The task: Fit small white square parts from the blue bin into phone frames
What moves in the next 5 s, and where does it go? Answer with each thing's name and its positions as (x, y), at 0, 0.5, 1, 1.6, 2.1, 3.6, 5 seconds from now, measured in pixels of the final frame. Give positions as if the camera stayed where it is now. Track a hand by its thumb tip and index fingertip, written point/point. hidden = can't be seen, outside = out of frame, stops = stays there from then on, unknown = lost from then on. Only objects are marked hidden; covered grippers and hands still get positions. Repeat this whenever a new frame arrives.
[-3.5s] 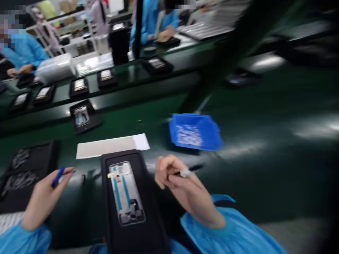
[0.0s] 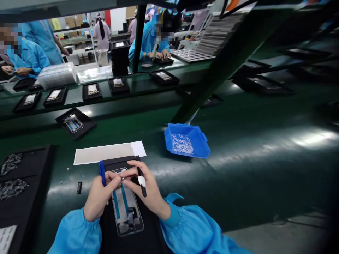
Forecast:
blue pen-like tool with cream tip: (103, 174) (86, 189) (93, 190) (99, 175) (101, 174) (96, 155) (114, 169)
black tweezers with white wrap: (141, 179) (133, 180) (135, 174) (142, 173) (142, 173) (152, 169) (135, 172)
left hand: (123, 176)/(120, 184) (84, 179)/(100, 189) (103, 177)/(107, 188) (106, 173)/(106, 176) (109, 172)/(108, 175) (109, 158)/(103, 155) (122, 168)/(124, 166)
right hand: (122, 180)/(127, 163) (120, 184)/(123, 164) (122, 178)/(123, 160) (127, 182)/(126, 160) (127, 184)/(125, 160) (145, 162)/(140, 156) (137, 173)/(126, 162)

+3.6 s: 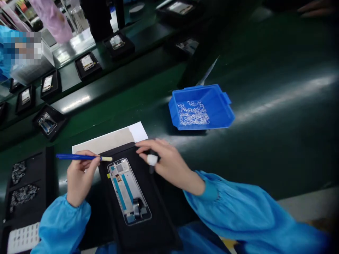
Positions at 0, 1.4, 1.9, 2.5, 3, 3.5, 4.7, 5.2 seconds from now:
blue pen-like tool with cream tip: (84, 157) (108, 169) (83, 180) (113, 152) (128, 137) (131, 142) stops
black tweezers with white wrap: (152, 160) (135, 163) (133, 163) (133, 159) (157, 122) (150, 121) (144, 122) (145, 123)
left hand: (100, 157)/(93, 155) (118, 164)/(119, 162) (98, 164)/(103, 165) unknown
right hand: (143, 152)/(135, 147) (137, 163)/(122, 154) (133, 162)/(121, 156) (131, 156)/(121, 146) (143, 121)/(144, 124) (137, 120)/(143, 124) (135, 124)/(141, 126) (136, 123)/(142, 126)

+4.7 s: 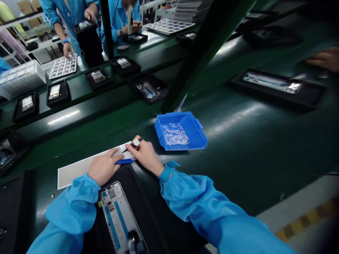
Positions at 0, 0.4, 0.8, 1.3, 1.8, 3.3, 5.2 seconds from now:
blue pen-like tool with cream tip: (123, 162) (123, 162) (123, 162) (94, 169) (106, 177) (114, 179) hidden
black tweezers with white wrap: (135, 143) (136, 143) (136, 144) (133, 177) (128, 180) (128, 184) (192, 174)
left hand: (117, 163)/(124, 157) (118, 163)/(124, 157) (118, 163)/(124, 157) (103, 172)/(102, 176) (109, 182)/(109, 185) (111, 183)/(110, 184) unknown
right hand: (126, 145)/(132, 147) (127, 144)/(133, 147) (126, 143)/(133, 146) (118, 177)/(127, 179) (117, 179)/(124, 186) (118, 180)/(125, 189) (173, 160)/(170, 160)

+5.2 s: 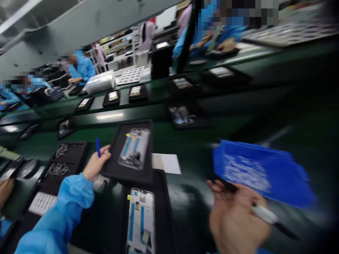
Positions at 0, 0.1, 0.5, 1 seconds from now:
blue pen-like tool with cream tip: hidden (97, 129) (101, 129) (94, 181)
black tweezers with white wrap: (261, 211) (233, 197) (215, 196) (144, 191)
black tray with phone frame: hidden (121, 128) (118, 123) (111, 126)
right hand: (234, 184)/(228, 185) (219, 180)/(209, 179) (199, 182)/(187, 174) (145, 190)/(131, 179)

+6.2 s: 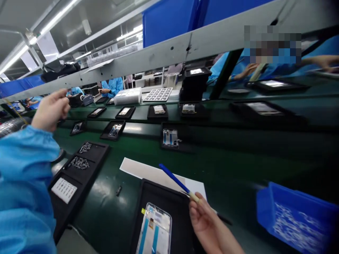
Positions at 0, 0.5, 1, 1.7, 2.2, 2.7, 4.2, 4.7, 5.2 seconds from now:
blue pen-like tool with cream tip: (179, 183) (180, 180) (167, 181) (137, 189) (141, 209) (137, 190) (137, 179) (139, 186) (148, 195)
black tweezers with white wrap: (215, 212) (208, 206) (205, 204) (189, 212) (189, 216) (189, 215) (178, 217) (178, 215) (179, 214)
right hand: (193, 200)/(197, 193) (196, 195)/(203, 195) (192, 198)/(193, 194) (168, 203)/(172, 197) (170, 204)/(175, 198) (172, 205)/(176, 200) (176, 216)/(168, 203) (177, 213)/(168, 201) (174, 214)/(169, 199)

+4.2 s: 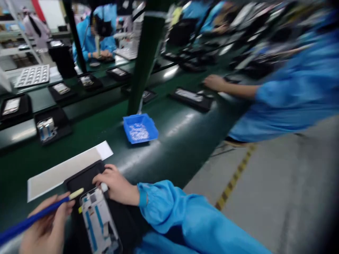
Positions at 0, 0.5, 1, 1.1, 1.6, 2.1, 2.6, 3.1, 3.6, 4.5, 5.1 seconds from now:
blue pen-like tool with cream tip: (42, 213) (54, 213) (70, 207) (72, 207) (79, 209) (82, 207) (86, 205) (95, 211) (89, 205) (101, 169) (101, 168)
black tweezers with white wrap: (104, 187) (102, 187) (102, 186) (102, 186) (102, 185) (102, 186) (102, 186) (102, 186) (118, 154) (108, 144) (108, 145)
left hand: (65, 202)/(58, 197) (69, 202)/(64, 202) (82, 201)/(82, 195) (83, 200)/(83, 195) (88, 201)/(89, 195) (90, 197)/(91, 192) (89, 198)/(92, 192) (82, 210)/(89, 196) (80, 203)/(87, 186) (97, 169)/(99, 160) (97, 169)/(99, 160)
right hand: (102, 188)/(93, 186) (102, 185)/(91, 186) (100, 189)/(90, 185) (99, 189)/(91, 185) (100, 188)/(91, 184) (100, 188)/(92, 184) (100, 188)/(91, 185) (99, 187)/(90, 185) (108, 152)/(104, 149) (99, 147)/(104, 148) (99, 147)/(105, 148)

